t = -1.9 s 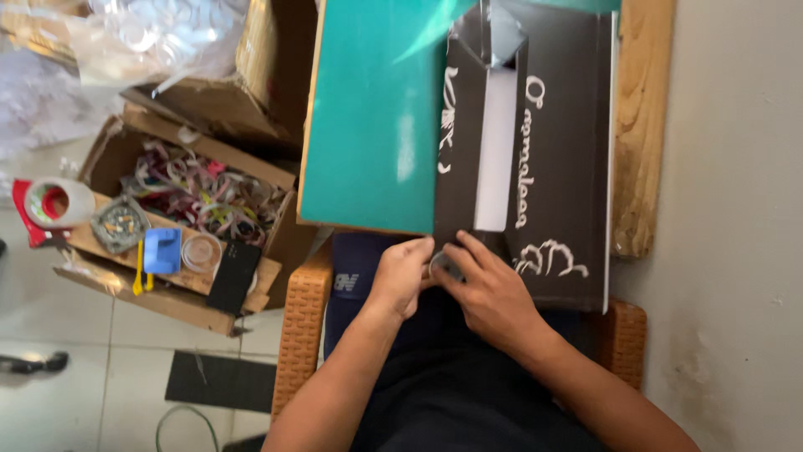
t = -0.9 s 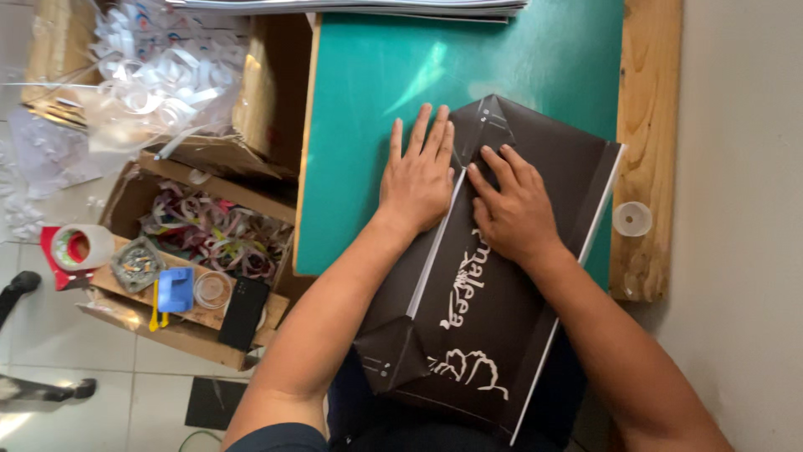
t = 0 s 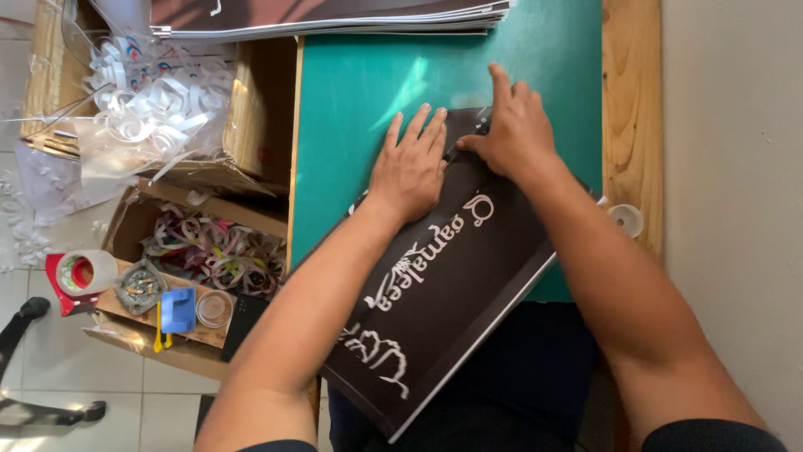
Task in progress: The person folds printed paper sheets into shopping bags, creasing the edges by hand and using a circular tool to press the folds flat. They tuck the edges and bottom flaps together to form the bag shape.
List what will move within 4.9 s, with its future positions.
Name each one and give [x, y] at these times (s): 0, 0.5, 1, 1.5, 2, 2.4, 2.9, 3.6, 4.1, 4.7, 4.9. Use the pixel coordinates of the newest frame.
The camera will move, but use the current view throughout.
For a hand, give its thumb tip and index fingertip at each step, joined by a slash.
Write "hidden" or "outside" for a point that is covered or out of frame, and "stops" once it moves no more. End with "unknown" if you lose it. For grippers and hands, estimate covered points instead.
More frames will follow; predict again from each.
dark brown paper bag with folded bottom and sides: [433, 270] [415, 275] [417, 276] [413, 274] [416, 271] [375, 238] [375, 242] [376, 239] [370, 235] stops
round translucent plastic creasing tool: [626, 221] [626, 221] [626, 221] [626, 221] [626, 221] [623, 231] [508, 210] [478, 123] [490, 161] [491, 209] [469, 186]
left hand: [444, 167]/[442, 125] [446, 166]/[442, 99] [442, 162]/[445, 104] [452, 159]/[452, 120] [462, 153]/[452, 112] [462, 151]/[467, 113] [462, 151]/[468, 107] [462, 152]/[455, 85] [458, 147]/[450, 88] [449, 148]/[472, 116] [451, 149]/[473, 118]
right hand: [462, 143]/[499, 65] [460, 184]/[464, 118] [448, 220]/[454, 143] [531, 184]/[508, 147] [610, 179]/[595, 183] [611, 243]/[623, 210] [505, 234]/[497, 211] [470, 138]/[465, 119] [485, 177]/[479, 156] [488, 227]/[484, 208] [460, 207]/[455, 191]

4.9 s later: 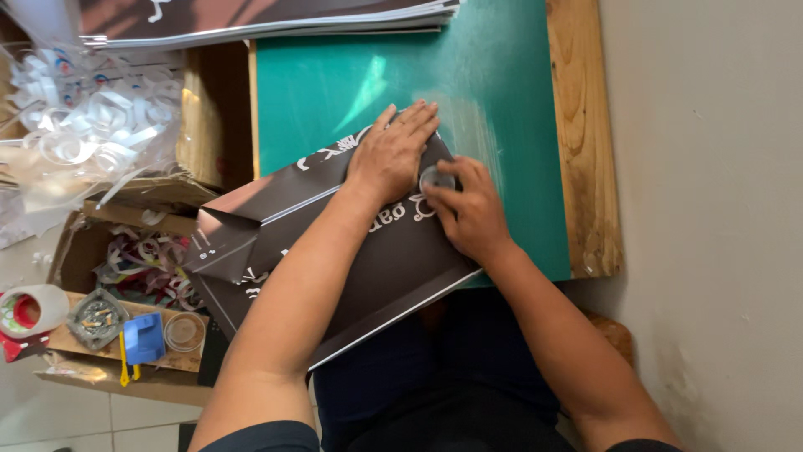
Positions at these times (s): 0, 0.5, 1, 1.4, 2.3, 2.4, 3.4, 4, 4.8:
dark brown paper bag with folded bottom and sides: [345, 236] [347, 247] [353, 199] [413, 204] [424, 246] [426, 244] [429, 242] stops
round translucent plastic creasing tool: [438, 182] [490, 273] [592, 199] [582, 194] stops
left hand: [417, 149]/[434, 118] [435, 195]/[447, 140] [343, 67]/[333, 54] [414, 385]/[425, 384] [394, 156]/[370, 96] [382, 152]/[359, 112] [382, 145]/[366, 139] [392, 162]/[395, 112] [406, 125]/[402, 125]
right hand: [431, 201]/[424, 186] [488, 297]/[478, 281] [582, 205]/[592, 190] [503, 199]/[521, 165] [414, 185]/[413, 125] [415, 184]/[414, 124] [418, 178]/[421, 115] [418, 181]/[427, 104] [420, 183]/[431, 102]

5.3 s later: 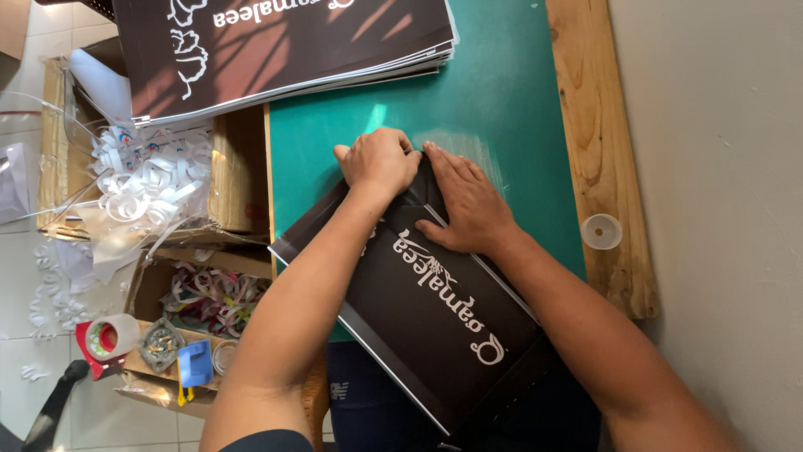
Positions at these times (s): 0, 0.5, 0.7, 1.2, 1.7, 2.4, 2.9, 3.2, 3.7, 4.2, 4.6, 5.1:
left hand: [415, 155]/[408, 155] [395, 162]/[393, 147] [374, 199]/[361, 181] [400, 235]/[404, 169] [423, 236]/[412, 173] [421, 230]/[407, 173] [380, 197]/[371, 194] [373, 208]/[378, 197] [375, 198]/[371, 194] [430, 243]/[411, 182] [432, 244]/[414, 182] [388, 202]/[380, 194]
right hand: [419, 225]/[431, 142] [418, 222]/[431, 144] [420, 224]/[429, 147] [421, 224]/[430, 143] [423, 222]/[426, 148] [424, 219]/[427, 149] [425, 217]/[433, 146] [425, 217]/[434, 145] [424, 217]/[433, 146] [427, 217]/[434, 146] [428, 217]/[419, 161] [430, 219]/[426, 165]

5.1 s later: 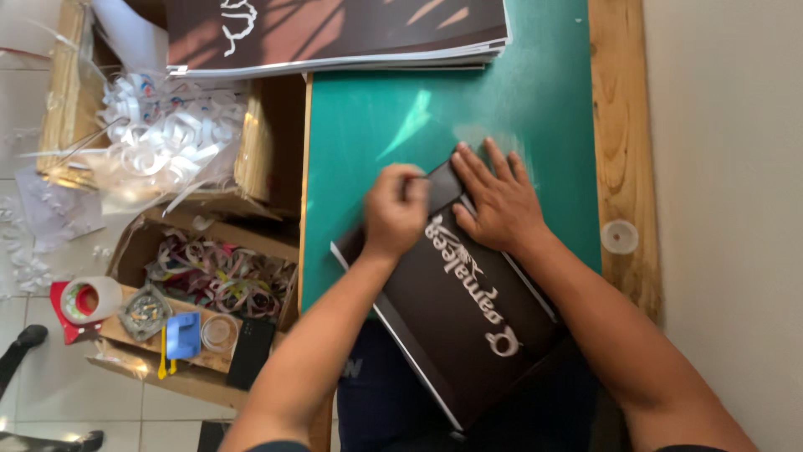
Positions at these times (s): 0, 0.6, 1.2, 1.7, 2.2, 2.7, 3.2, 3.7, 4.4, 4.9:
dark brown paper bag with folded bottom and sides: [454, 282] [381, 215] [383, 206] stops
round translucent plastic creasing tool: [619, 237] [619, 237] [577, 238] [500, 191] [496, 155] [500, 134] [495, 266] [486, 245] [476, 112] [501, 253]
left hand: [423, 183]/[417, 175] [478, 245]/[474, 207] [473, 240]/[470, 198] [476, 238]/[472, 194] [477, 236]/[473, 191] [477, 236]/[472, 191] [471, 234]/[467, 189] [463, 233]/[465, 185] [474, 243]/[471, 194] [475, 241]/[468, 192]
right hand: [458, 207]/[462, 153] [531, 301]/[541, 271] [579, 250]/[582, 227] [494, 202]/[490, 183] [489, 165]/[484, 145] [491, 143]/[489, 129] [491, 277]/[486, 261] [484, 261]/[475, 243] [470, 122]/[467, 111] [494, 265]/[490, 248]

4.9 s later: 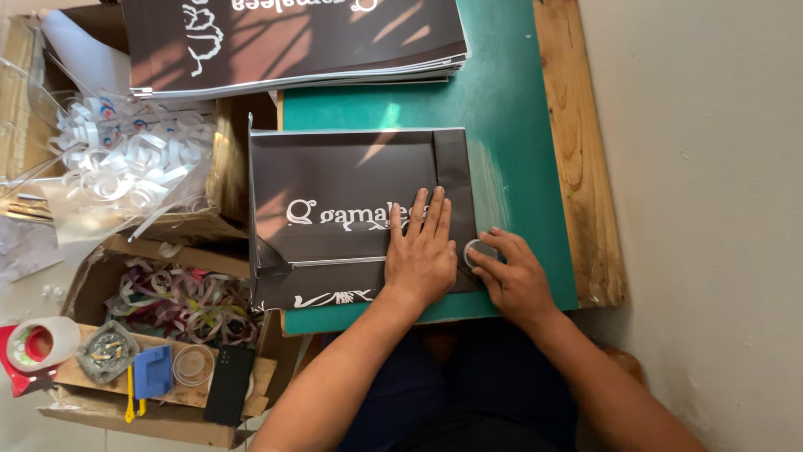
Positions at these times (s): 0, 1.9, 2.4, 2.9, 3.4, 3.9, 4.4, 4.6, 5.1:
dark brown paper bag with folded bottom and sides: [364, 216] hidden outside [65, 207] [40, 279] [47, 340] [95, 207] [84, 204] [75, 188]
round translucent plastic creasing tool: [479, 255] [557, 272] [552, 264] [553, 266] [556, 282] stops
dark brown floral paper bag with open bottom: hidden hidden [102, 138] [114, 112] [161, 153] [288, 228] [433, 210] [429, 215] [415, 287]
right hand: [475, 267]/[469, 251] [552, 279]/[550, 264] [546, 270]/[546, 255] [545, 270]/[552, 251] [376, 303]/[381, 238] [378, 285]/[383, 266] [504, 312]/[512, 288] [492, 329]/[499, 307] [557, 411]/[512, 329]

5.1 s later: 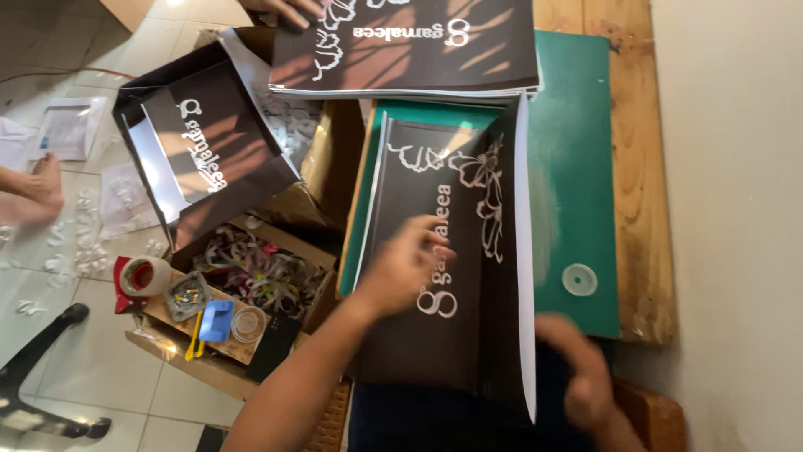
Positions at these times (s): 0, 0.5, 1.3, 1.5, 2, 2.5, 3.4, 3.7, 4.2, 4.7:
dark brown floral paper bag with open bottom: [449, 251] [440, 264] [435, 295] [453, 303] [462, 308] [456, 301] [464, 288] [466, 289] [461, 298] [461, 295]
left hand: [437, 252]/[428, 221] [485, 281]/[463, 239] [460, 210]/[449, 166] [469, 218]/[457, 175] [474, 216]/[471, 178] [476, 198]/[480, 168] [475, 220]/[483, 175] [486, 224]/[480, 178] [473, 220]/[474, 179] [479, 222]/[480, 167]
right hand: [563, 379]/[532, 313] [535, 311]/[531, 263] [531, 359]/[530, 366] [539, 334]/[532, 331] [503, 214]/[498, 210] [462, 218]/[469, 214] [517, 220]/[500, 199] [517, 220]/[498, 199] [513, 241]/[509, 203] [496, 216]/[484, 175]

